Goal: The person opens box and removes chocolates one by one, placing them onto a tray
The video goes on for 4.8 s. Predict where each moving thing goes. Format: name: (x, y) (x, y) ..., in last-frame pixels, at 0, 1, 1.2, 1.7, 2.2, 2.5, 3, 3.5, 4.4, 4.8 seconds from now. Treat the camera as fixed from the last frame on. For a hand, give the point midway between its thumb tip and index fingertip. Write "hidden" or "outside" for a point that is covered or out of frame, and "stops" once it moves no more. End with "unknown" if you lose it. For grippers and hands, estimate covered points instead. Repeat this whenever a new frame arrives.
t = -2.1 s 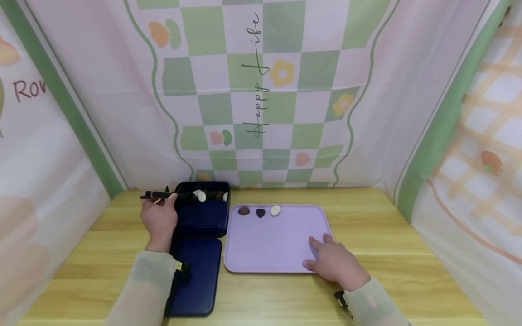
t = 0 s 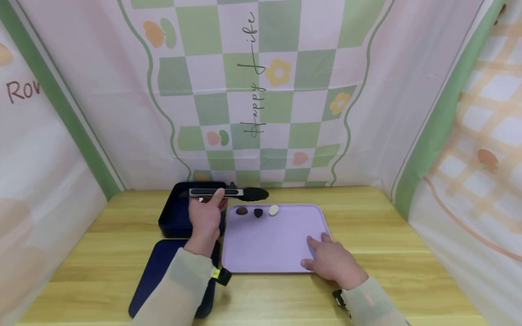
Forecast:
black and silver tongs: (227, 193) (269, 204) (270, 204) (240, 188) (180, 184) (175, 193) (173, 198) (169, 201) (168, 199) (186, 194)
white oval chocolate: (200, 197) (200, 197) (200, 197) (200, 197) (200, 197) (200, 197) (201, 196) (202, 195) (208, 191) (230, 186)
left hand: (227, 187) (278, 202) (277, 201) (243, 187) (183, 180) (176, 190) (173, 194) (170, 197) (166, 196) (188, 190)

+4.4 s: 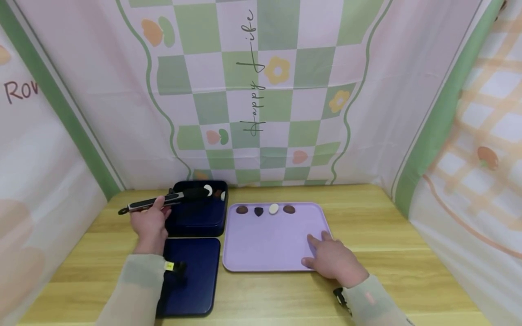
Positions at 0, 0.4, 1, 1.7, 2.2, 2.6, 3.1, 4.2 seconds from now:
black and silver tongs: (168, 198) (186, 193) (247, 196) (270, 206) (277, 198) (269, 195) (230, 181) (173, 189)
white oval chocolate: (208, 190) (230, 185) (289, 196) (305, 210) stops
left hand: (166, 195) (188, 189) (250, 192) (276, 200) (282, 196) (275, 193) (233, 179) (179, 185)

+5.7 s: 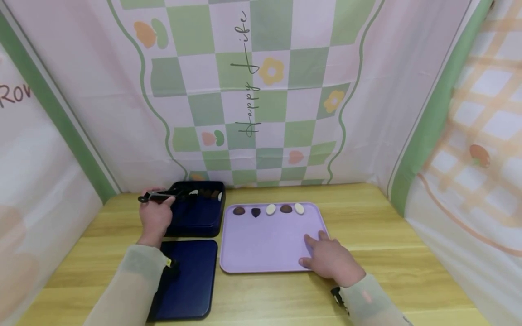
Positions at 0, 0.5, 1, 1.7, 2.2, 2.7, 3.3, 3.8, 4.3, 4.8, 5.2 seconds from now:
black and silver tongs: (166, 196) (164, 208) (165, 219) (167, 203) (200, 201) (220, 209) (220, 209) (196, 198) (159, 190) (164, 196) (165, 200)
white oval chocolate: (193, 192) (192, 206) (193, 220) (214, 199) (241, 204) (239, 212) (236, 221) stops
left hand: (177, 192) (176, 204) (178, 215) (171, 198) (208, 197) (231, 205) (232, 207) (204, 194) (170, 186) (178, 193) (179, 197)

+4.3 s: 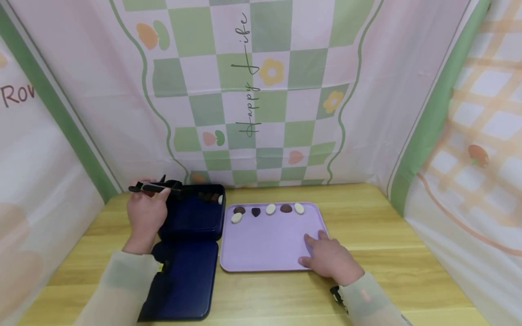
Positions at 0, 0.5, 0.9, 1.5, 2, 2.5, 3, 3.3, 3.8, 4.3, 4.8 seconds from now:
black and silver tongs: (160, 189) (165, 196) (166, 199) (164, 202) (161, 199) (168, 197) (198, 201) (210, 209) (218, 213) (214, 210) (178, 192)
dark oblong chocolate: hidden hidden hidden hidden hidden hidden (244, 200) (256, 212) (255, 220) stops
left hand: (171, 185) (179, 193) (180, 196) (179, 199) (170, 196) (171, 194) (198, 197) (213, 204) (223, 209) (219, 206) (180, 190)

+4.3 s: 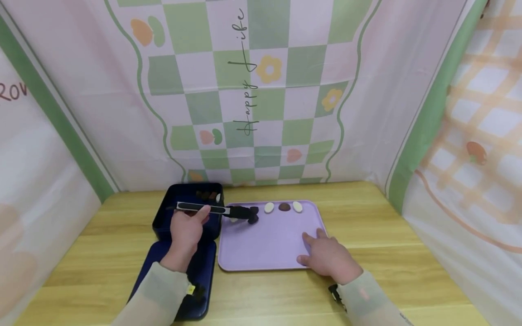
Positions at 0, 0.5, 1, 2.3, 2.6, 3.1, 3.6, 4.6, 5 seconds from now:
black and silver tongs: (212, 209) (175, 192) (166, 194) (167, 196) (161, 198) (164, 197) (193, 193) (238, 204) (238, 202)
small dark round chocolate: hidden hidden hidden hidden hidden hidden (239, 193) (268, 214) (266, 222)
left hand: (217, 206) (177, 189) (165, 188) (164, 191) (157, 194) (163, 193) (193, 189) (242, 200) (242, 199)

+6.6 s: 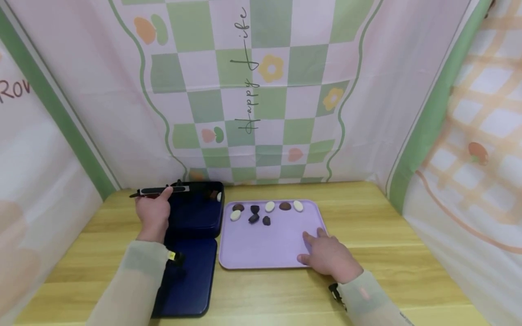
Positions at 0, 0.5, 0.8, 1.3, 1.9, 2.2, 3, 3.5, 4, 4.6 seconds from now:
black and silver tongs: (173, 189) (173, 195) (170, 196) (164, 197) (166, 195) (185, 190) (238, 201) (245, 207) (239, 198) (183, 185)
dark brown oval chocolate: hidden hidden (208, 195) (205, 195) (214, 188) (233, 186) (280, 205) (282, 213) stops
left hand: (172, 185) (175, 191) (172, 191) (163, 193) (167, 191) (186, 186) (242, 196) (252, 203) (239, 195) (189, 182)

